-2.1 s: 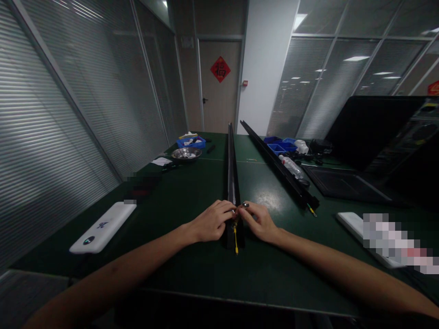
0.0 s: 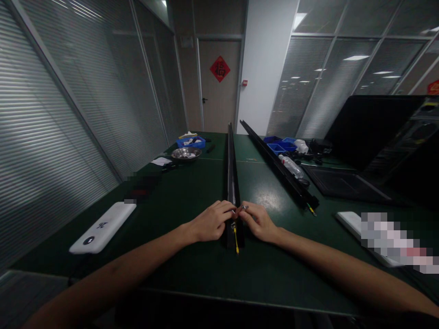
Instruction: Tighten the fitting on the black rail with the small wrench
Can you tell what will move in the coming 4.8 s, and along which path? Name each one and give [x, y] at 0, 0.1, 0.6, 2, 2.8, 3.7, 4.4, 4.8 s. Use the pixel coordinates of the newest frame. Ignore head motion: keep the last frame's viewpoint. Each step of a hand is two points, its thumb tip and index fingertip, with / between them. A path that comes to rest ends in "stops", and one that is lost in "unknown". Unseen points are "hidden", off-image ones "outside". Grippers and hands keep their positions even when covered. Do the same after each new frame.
left hand: [224, 223]/[238, 220] [224, 223]/[239, 219] [224, 223]/[239, 219] [219, 205]/[230, 206] [224, 211]/[230, 209] [228, 210]/[233, 210] stops

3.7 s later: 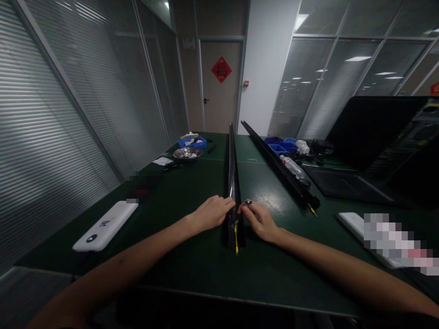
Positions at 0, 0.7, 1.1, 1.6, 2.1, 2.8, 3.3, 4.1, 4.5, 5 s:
left hand: [229, 210]/[234, 210] [227, 211]/[233, 213] [228, 211]/[234, 212] [230, 211]/[236, 208] [226, 213]/[236, 211] [227, 218]/[233, 219] stops

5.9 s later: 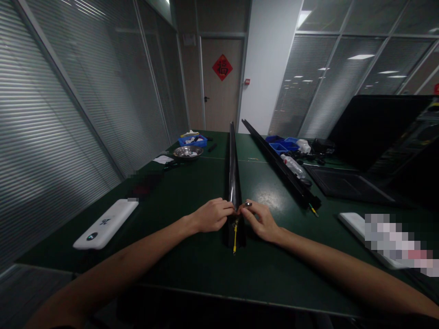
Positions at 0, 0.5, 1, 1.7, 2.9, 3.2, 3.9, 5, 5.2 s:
left hand: [227, 217]/[234, 218] [227, 217]/[233, 218] [228, 217]/[233, 219] [227, 216]/[234, 218] [236, 220]/[234, 224] stops

